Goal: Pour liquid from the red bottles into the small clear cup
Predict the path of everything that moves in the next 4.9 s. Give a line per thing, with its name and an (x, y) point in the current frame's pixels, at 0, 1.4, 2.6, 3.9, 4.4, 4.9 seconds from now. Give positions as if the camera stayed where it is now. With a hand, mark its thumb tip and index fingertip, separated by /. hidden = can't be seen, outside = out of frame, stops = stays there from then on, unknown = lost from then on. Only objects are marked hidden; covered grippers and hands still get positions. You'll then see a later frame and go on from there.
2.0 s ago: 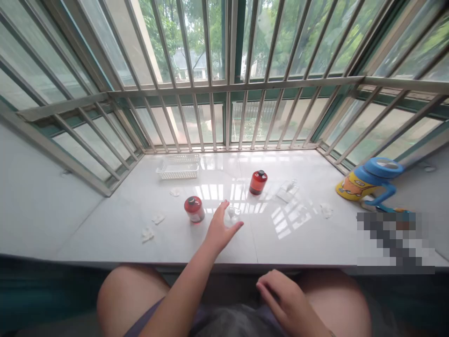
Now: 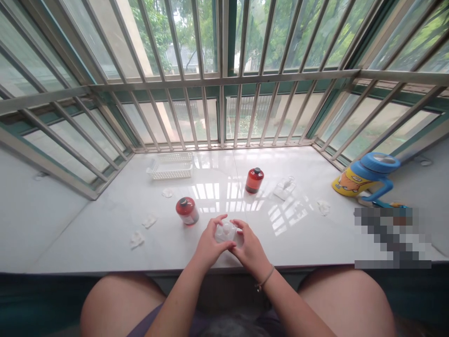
white pump top: (226, 227) (225, 227) (229, 229) (333, 210) (326, 213) (325, 211)
left hand: (233, 244)/(225, 226) (234, 244)/(224, 224) (236, 241)/(226, 220) (236, 241)/(224, 218) (195, 213)/(168, 200) (202, 210)/(198, 204)
right hand: (227, 243)/(233, 223) (231, 245)/(232, 223) (233, 235)/(232, 224) (331, 211)/(336, 210) (317, 212)/(322, 208) (246, 245)/(249, 226)

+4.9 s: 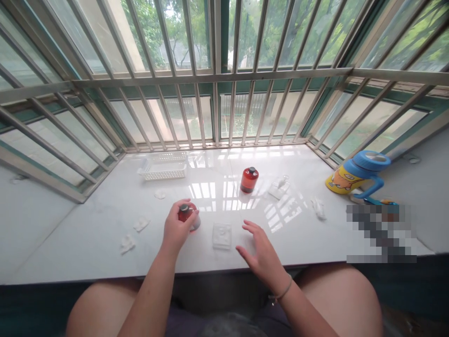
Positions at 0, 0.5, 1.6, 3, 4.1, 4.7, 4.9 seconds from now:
small clear square container: (222, 237) (228, 236) (239, 229) stops
red bottle with white label: (189, 216) (195, 224) (200, 225) (203, 227) (206, 226) (207, 246) (212, 260)
black bottle cap: (184, 209) (191, 216) (196, 217) (200, 219) (301, 221) stops
left hand: (196, 211)/(191, 206) (199, 212)/(198, 213) (209, 219)/(192, 218) (207, 223)/(201, 214) (215, 226)/(205, 216) (216, 248)/(209, 233) (222, 265)/(216, 243)
right hand: (240, 247)/(243, 227) (225, 244)/(230, 221) (237, 236)/(242, 217) (199, 223)/(200, 219) (294, 219)/(296, 217) (223, 291)/(219, 282) (224, 290)/(232, 254)

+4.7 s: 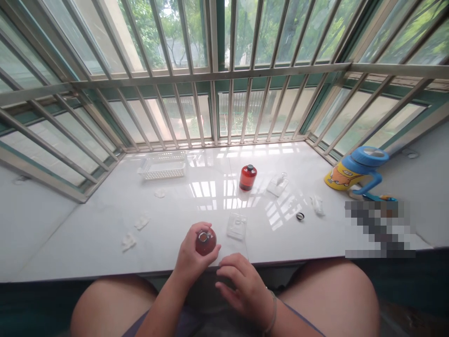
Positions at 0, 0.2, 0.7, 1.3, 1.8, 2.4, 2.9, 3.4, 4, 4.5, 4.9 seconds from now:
small clear square container: (237, 227) (237, 227) (237, 227) (228, 233) (213, 241) stops
red bottle with white label: (206, 242) (211, 257) (252, 261) (268, 247) (251, 247) (257, 242) (251, 239) (266, 231) (290, 220) (286, 229) (252, 237)
left hand: (215, 245)/(208, 230) (220, 261)/(214, 240) (242, 285)/(236, 227) (234, 242)/(227, 221) (218, 250)/(210, 228) (214, 252)/(209, 229) (217, 252)/(211, 229) (216, 252)/(211, 229) (216, 251)/(210, 229) (216, 251)/(211, 229) (219, 253)/(209, 228)
right hand: (221, 286)/(217, 277) (222, 285)/(229, 250) (239, 273)/(253, 244) (257, 253)/(271, 232) (248, 257)/(252, 231) (247, 250)/(259, 228) (239, 246)/(254, 226) (259, 233)/(265, 217) (306, 230)/(286, 201) (293, 251)/(275, 210) (244, 253)/(249, 223)

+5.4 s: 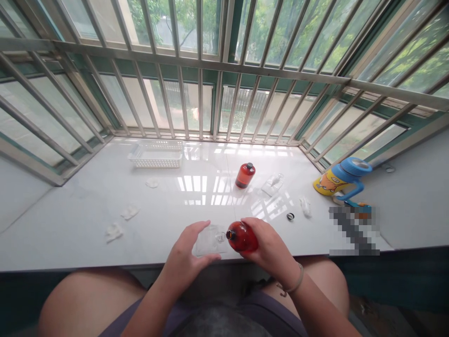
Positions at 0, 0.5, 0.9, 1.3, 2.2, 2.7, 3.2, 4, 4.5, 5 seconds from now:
right hand: (243, 247)/(241, 222) (249, 245)/(238, 225) (249, 243)/(237, 222) stops

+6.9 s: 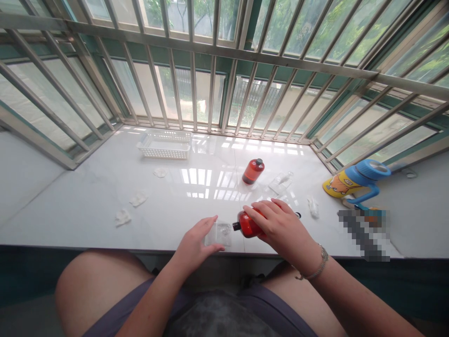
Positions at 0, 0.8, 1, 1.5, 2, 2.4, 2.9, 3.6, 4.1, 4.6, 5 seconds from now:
right hand: (259, 223)/(244, 209) (257, 220)/(244, 209) (258, 220)/(244, 209) (259, 219)/(244, 208) (260, 219)/(244, 209) (260, 219)/(243, 209) (260, 216)/(242, 210) (256, 215)/(238, 210) (254, 214)/(237, 210) stops

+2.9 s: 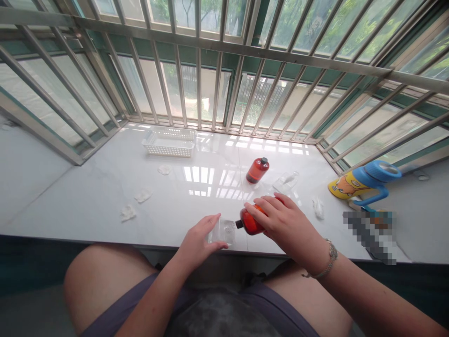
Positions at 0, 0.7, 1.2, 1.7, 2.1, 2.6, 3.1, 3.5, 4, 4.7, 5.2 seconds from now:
small clear square container: (224, 231) (224, 232) (224, 232) (223, 232) (223, 232) (224, 232) (224, 232) (223, 232) (218, 225) (210, 175) (208, 160)
red bottle with white label: (257, 217) (255, 217) (253, 217) (252, 217) (250, 217) (249, 216) (248, 217) (248, 221) (256, 224) (251, 222) (250, 221)
right hand: (265, 215)/(247, 208) (261, 214)/(243, 208) (259, 212)/(241, 208) (258, 212)/(240, 208) (256, 212)/(239, 209) (255, 212)/(237, 209) (254, 213)/(236, 210) (256, 219)/(238, 210) (248, 234)/(256, 209) (241, 229)/(252, 209) (240, 229)/(250, 208)

